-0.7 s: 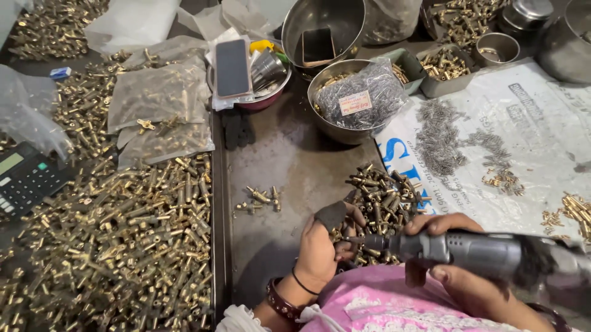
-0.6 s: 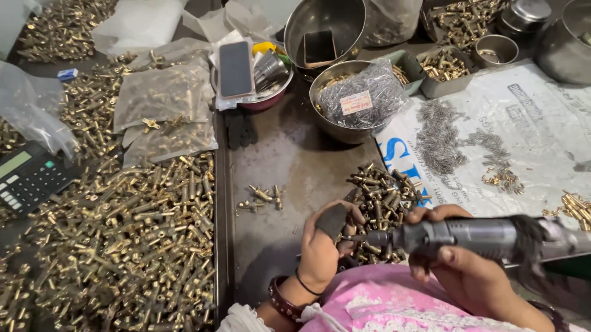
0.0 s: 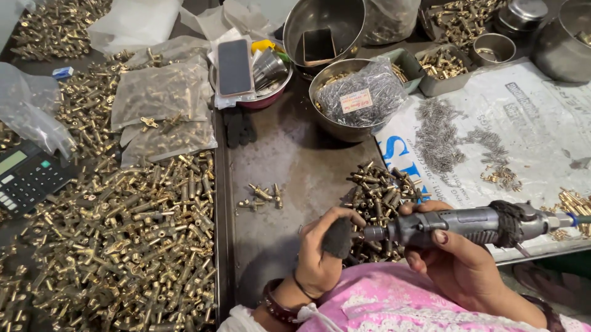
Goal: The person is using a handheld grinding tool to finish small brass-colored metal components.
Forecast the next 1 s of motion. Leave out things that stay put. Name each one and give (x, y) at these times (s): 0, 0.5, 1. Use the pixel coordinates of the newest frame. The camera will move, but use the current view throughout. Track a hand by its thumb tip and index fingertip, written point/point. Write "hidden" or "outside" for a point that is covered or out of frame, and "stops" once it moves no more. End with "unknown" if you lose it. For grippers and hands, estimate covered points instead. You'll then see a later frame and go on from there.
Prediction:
grey handheld grinding tool: (466, 226) (473, 213) (483, 231)
left hand: (334, 228)/(346, 215) (324, 224)/(315, 217) (328, 199)/(337, 193)
right hand: (441, 237)/(423, 208) (437, 222)/(436, 194) (433, 237)/(435, 207)

